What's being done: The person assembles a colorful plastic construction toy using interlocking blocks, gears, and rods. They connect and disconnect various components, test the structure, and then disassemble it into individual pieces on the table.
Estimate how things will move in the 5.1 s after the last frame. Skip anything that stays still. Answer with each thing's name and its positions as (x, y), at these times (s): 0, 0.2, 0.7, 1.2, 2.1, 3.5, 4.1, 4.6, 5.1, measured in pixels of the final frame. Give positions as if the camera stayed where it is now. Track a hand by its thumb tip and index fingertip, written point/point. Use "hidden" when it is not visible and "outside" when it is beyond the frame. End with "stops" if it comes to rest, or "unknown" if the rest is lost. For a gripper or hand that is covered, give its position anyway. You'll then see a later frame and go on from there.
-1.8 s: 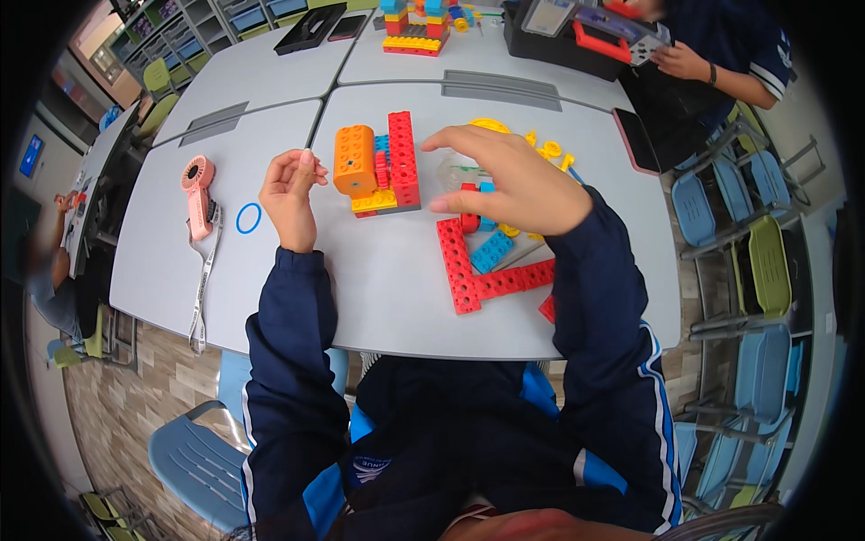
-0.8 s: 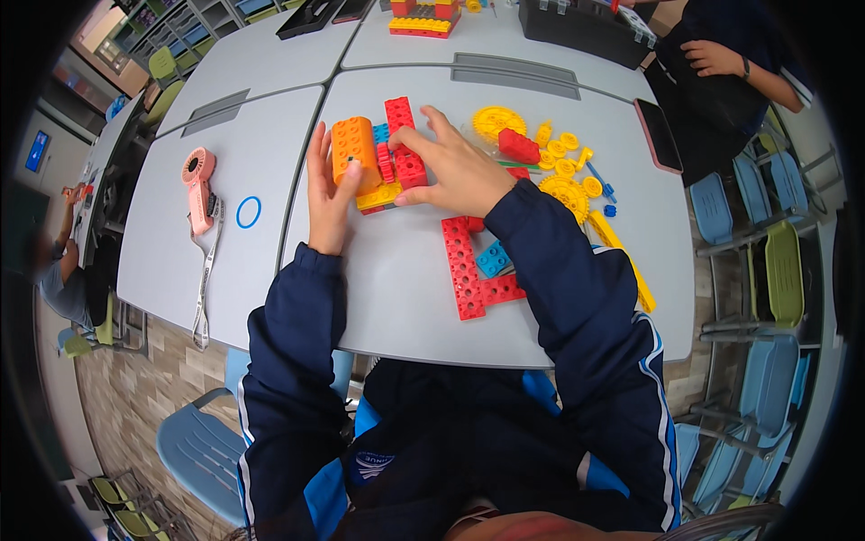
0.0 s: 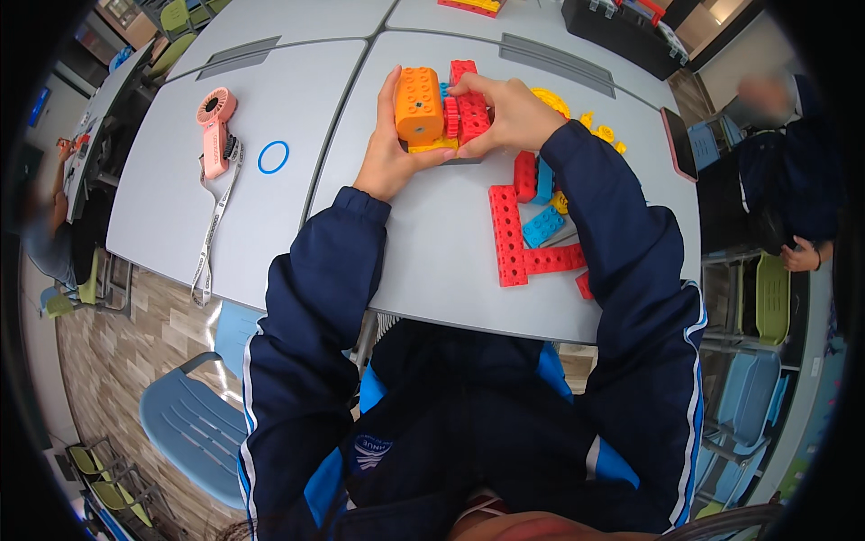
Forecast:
orange motor block: (419, 104) (417, 104) (421, 105) (420, 104) (419, 103) (418, 104) (420, 102) (422, 103) (441, 114)
red gear: (450, 118) (450, 118) (450, 118) (450, 118) (450, 118) (450, 118) (450, 118) (450, 118) (467, 140)
gray axle rod: hidden hidden hidden hidden hidden (472, 120) (472, 120) (472, 120) (480, 156)
long red brick: (470, 103) (468, 104) (473, 104) (471, 105) (474, 100) (533, 95) stops
long red brick: hidden hidden hidden hidden hidden (471, 114) (474, 117) (474, 118) (489, 103)
left hand: (454, 155)/(400, 71) (451, 152)/(384, 72) (456, 152)/(398, 74) (456, 152)/(398, 71) (458, 153)/(407, 89) (452, 155)/(412, 92) (455, 155)/(416, 90) (457, 160)/(421, 90) (449, 158)/(416, 78)
right hand: (464, 155)/(456, 92) (473, 149)/(455, 79) (489, 144)/(458, 90) (489, 145)/(455, 90) (481, 144)/(455, 94) (462, 157)/(452, 72) (471, 154)/(457, 79) (479, 151)/(457, 84) (491, 151)/(459, 73)

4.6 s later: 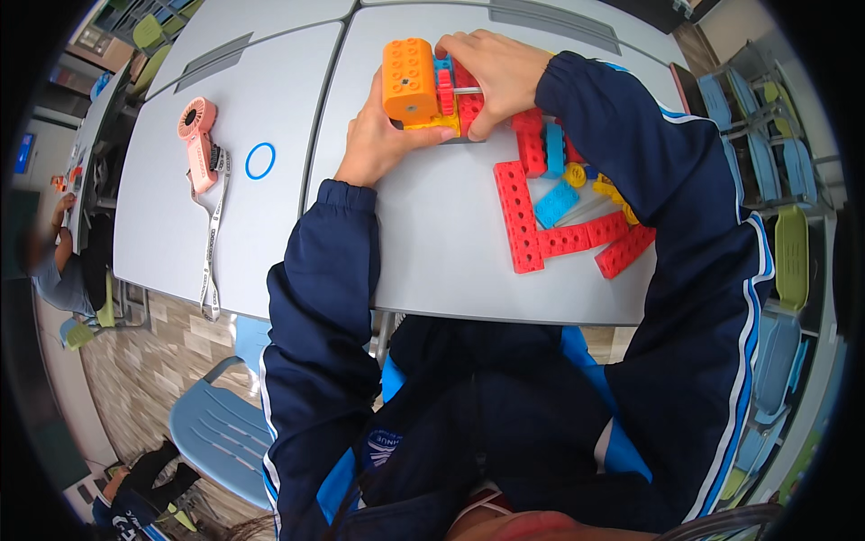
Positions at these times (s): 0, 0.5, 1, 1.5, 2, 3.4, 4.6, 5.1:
orange motor block: (409, 80) (432, 90) (422, 84) (409, 106) (444, 135) (479, 194) (479, 194) (515, 187)
red gear: (446, 91) (460, 120) (450, 108) (516, 124) (630, 143) (626, 160) (587, 216) (587, 216)
gray axle rod: (468, 91) (480, 130) (473, 116) (494, 121) (600, 128) hidden (598, 134) (608, 159)
long red brick: (469, 89) (485, 72) (514, 89) (538, 86) stops
left hand: (456, 138)/(407, 66) (447, 136)/(400, 55) (436, 127)/(412, 54) (443, 136)/(383, 77) (461, 166)/(426, 105) (456, 220)/(407, 145) (550, 242)/(577, 184) (516, 226)/(477, 127)
right hand: (479, 125)/(446, 54) (493, 123)/(447, 43) (520, 148)/(479, 54) (504, 162)/(503, 90) (604, 156)/(619, 116) (630, 129)/(617, 136) (603, 142)/(606, 133) (546, 242)/(562, 150)

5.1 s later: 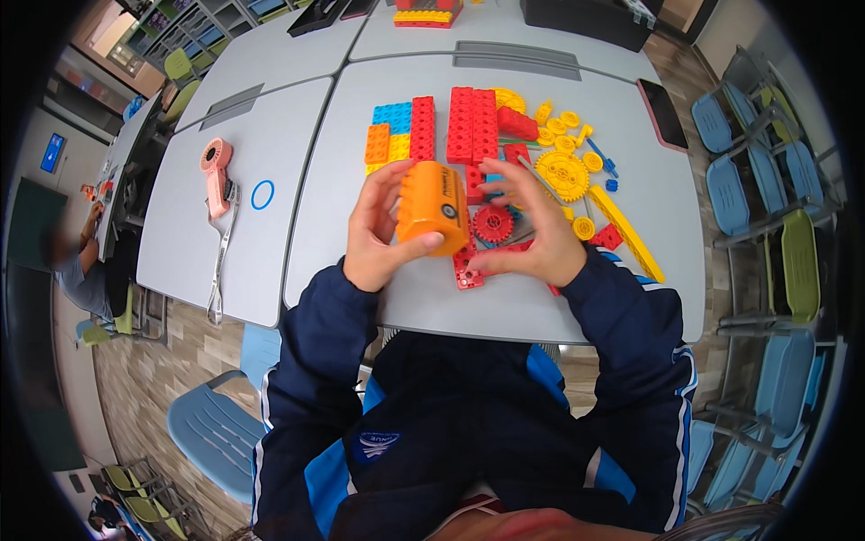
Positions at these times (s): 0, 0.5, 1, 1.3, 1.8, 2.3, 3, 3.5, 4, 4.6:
orange motor block: (432, 207) (481, 217) (333, 192) (329, 174) (323, 168) stops
red gear: (493, 223) (493, 223) (493, 223) (493, 223) (493, 220) (501, 202) (510, 180) (510, 180) (510, 180) hidden
long red brick: (423, 128) (423, 128) (423, 128) (423, 128) (423, 128) (422, 169) (465, 248) (469, 253) (470, 252) (501, 201)
multicolored brick base: (396, 135) (396, 135) (396, 135) (396, 135) (397, 140) (398, 176) (438, 252) (439, 256) (440, 257) (435, 249)
red perforated beam: (466, 262) (466, 262) (466, 262) (466, 262) (462, 239) (472, 203) (461, 167) stops
red perforated beam: (522, 254) (522, 254) (522, 254) (522, 254) (553, 245) (565, 210) (550, 200) (550, 200) (550, 200) hidden
red perforated beam: (592, 252) (592, 252) (592, 252) (592, 252) (601, 248) (620, 226) (595, 207) stops
left hand: (447, 244)/(413, 162) (479, 262)/(472, 179) (359, 218)/(326, 157) (342, 201)/(329, 137) (410, 163)/(397, 108) (418, 197)/(402, 159) (438, 299)/(450, 226) (438, 300)/(433, 235) (437, 301)/(432, 239) (435, 311)/(435, 221)
right hand: (477, 258)/(488, 173) (478, 279)/(497, 181) (499, 227)/(506, 158) (499, 223)/(497, 172) (460, 301)/(439, 263) (469, 257)/(455, 225) (461, 299)/(442, 216) (472, 292)/(450, 221) (479, 292)/(445, 223) (501, 266)/(477, 165)

